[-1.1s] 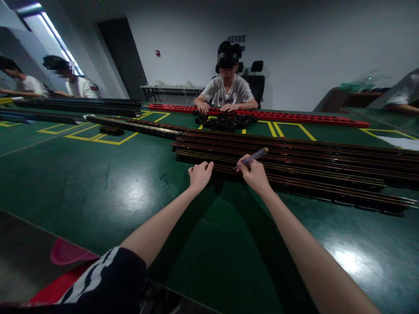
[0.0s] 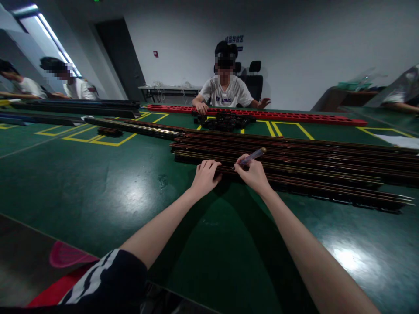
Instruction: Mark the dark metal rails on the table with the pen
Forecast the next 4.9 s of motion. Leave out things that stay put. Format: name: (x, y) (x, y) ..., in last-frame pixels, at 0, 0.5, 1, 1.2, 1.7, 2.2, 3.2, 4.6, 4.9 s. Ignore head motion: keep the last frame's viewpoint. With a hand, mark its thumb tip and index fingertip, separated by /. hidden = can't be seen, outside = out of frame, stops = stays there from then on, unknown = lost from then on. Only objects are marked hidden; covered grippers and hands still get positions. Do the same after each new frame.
long dark metal rail: (298, 187) (298, 186) (298, 187) (298, 186) (295, 186) (294, 185) (287, 184) (283, 183) (282, 183)
left hand: (219, 175)/(221, 165) (219, 174)/(221, 166) (219, 174)/(221, 166) (219, 174)/(221, 166) (217, 174)/(219, 166) (216, 173)/(219, 166) (210, 172)/(217, 164) (221, 175)/(223, 165) (221, 174)/(222, 166)

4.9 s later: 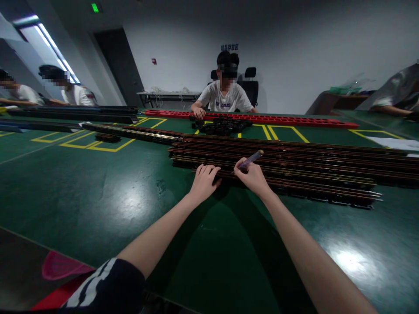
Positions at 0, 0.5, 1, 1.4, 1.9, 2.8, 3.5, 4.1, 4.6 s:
purple-grey marker pen: (249, 160) (249, 160) (250, 163) (256, 163) (255, 164) (262, 166) (268, 165) stops
left hand: (219, 178)/(220, 170) (219, 178)/(221, 170) (219, 178)/(220, 170) (219, 177)/(220, 170) (219, 177)/(220, 169) (221, 178)/(225, 169) (234, 180)/(233, 172) stops
right hand: (235, 169)/(235, 171) (234, 168)/(235, 170) (235, 169)/(236, 171) (239, 168)/(240, 171) (239, 169)/(240, 172) (246, 171)/(247, 173) (251, 171)/(252, 174) stops

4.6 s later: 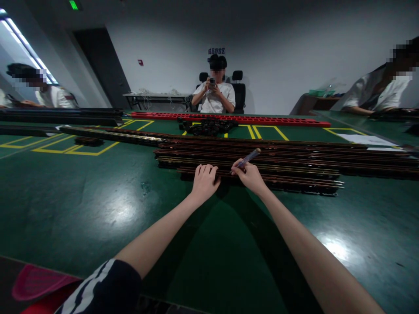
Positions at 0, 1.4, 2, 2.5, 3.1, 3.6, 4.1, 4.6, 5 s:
long dark metal rail: (253, 180) (248, 179) (243, 178) stops
left hand: (218, 176)/(218, 170) (212, 177)/(218, 169) (209, 178)/(216, 169) (219, 179)/(220, 168) stops

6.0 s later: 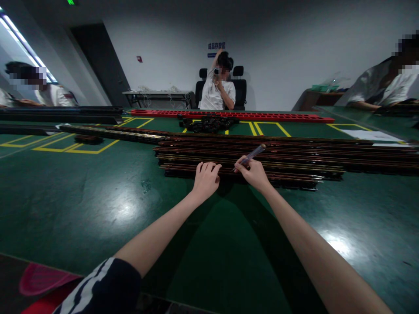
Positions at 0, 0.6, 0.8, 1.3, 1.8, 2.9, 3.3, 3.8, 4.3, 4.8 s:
long dark metal rail: (237, 175) (233, 175) (231, 175) stops

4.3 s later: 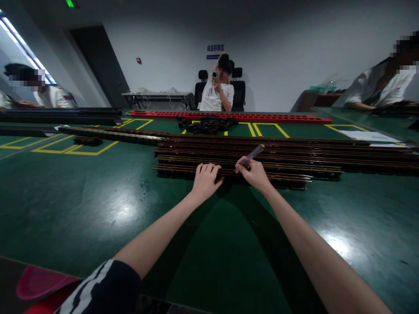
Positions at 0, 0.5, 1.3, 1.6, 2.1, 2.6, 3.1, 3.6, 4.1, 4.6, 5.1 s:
long dark metal rail: (228, 175) (228, 176) (228, 176) (226, 176) (223, 175) (220, 174) (216, 174) stops
left hand: (222, 177)/(220, 168) (222, 176)/(220, 168) (222, 177)/(221, 168) (221, 176)/(220, 168) (217, 176)/(220, 168) (215, 177)/(219, 168) (211, 177)/(217, 166) (211, 177)/(217, 168) (210, 177)/(217, 167) (222, 177)/(220, 168) (221, 176)/(219, 169)

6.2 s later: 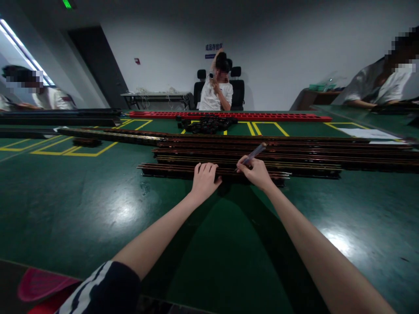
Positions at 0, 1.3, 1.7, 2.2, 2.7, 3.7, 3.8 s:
long dark metal rail: (211, 174) (204, 173) stops

